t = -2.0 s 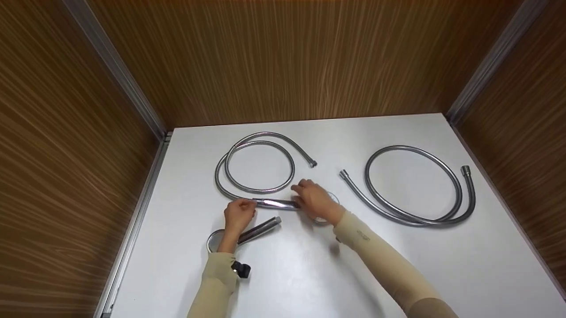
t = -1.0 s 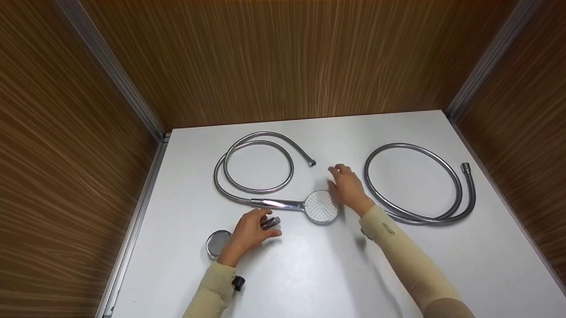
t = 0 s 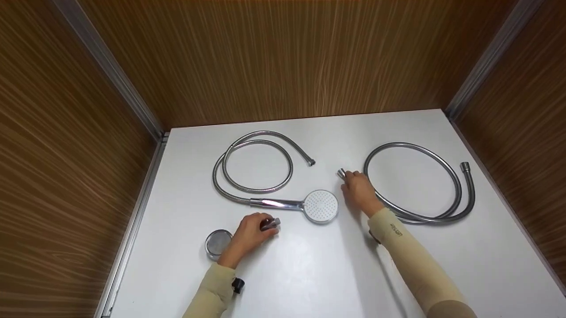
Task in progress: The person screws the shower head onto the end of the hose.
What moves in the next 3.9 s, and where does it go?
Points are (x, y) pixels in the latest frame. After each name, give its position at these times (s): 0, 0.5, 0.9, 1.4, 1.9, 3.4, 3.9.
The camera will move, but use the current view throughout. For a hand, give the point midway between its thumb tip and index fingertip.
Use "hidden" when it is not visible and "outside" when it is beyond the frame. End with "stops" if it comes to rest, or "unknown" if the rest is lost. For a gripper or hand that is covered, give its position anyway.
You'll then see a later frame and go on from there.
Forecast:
small chrome shower head: (218, 243) (220, 244) (221, 242) (224, 229) (229, 220) (243, 210) (248, 207)
left hand: (280, 223) (281, 224) (283, 224) (287, 219) (293, 211) (308, 205) (312, 208)
right hand: (349, 180) (350, 183) (349, 184) (348, 177) (341, 177) (326, 202) (324, 207)

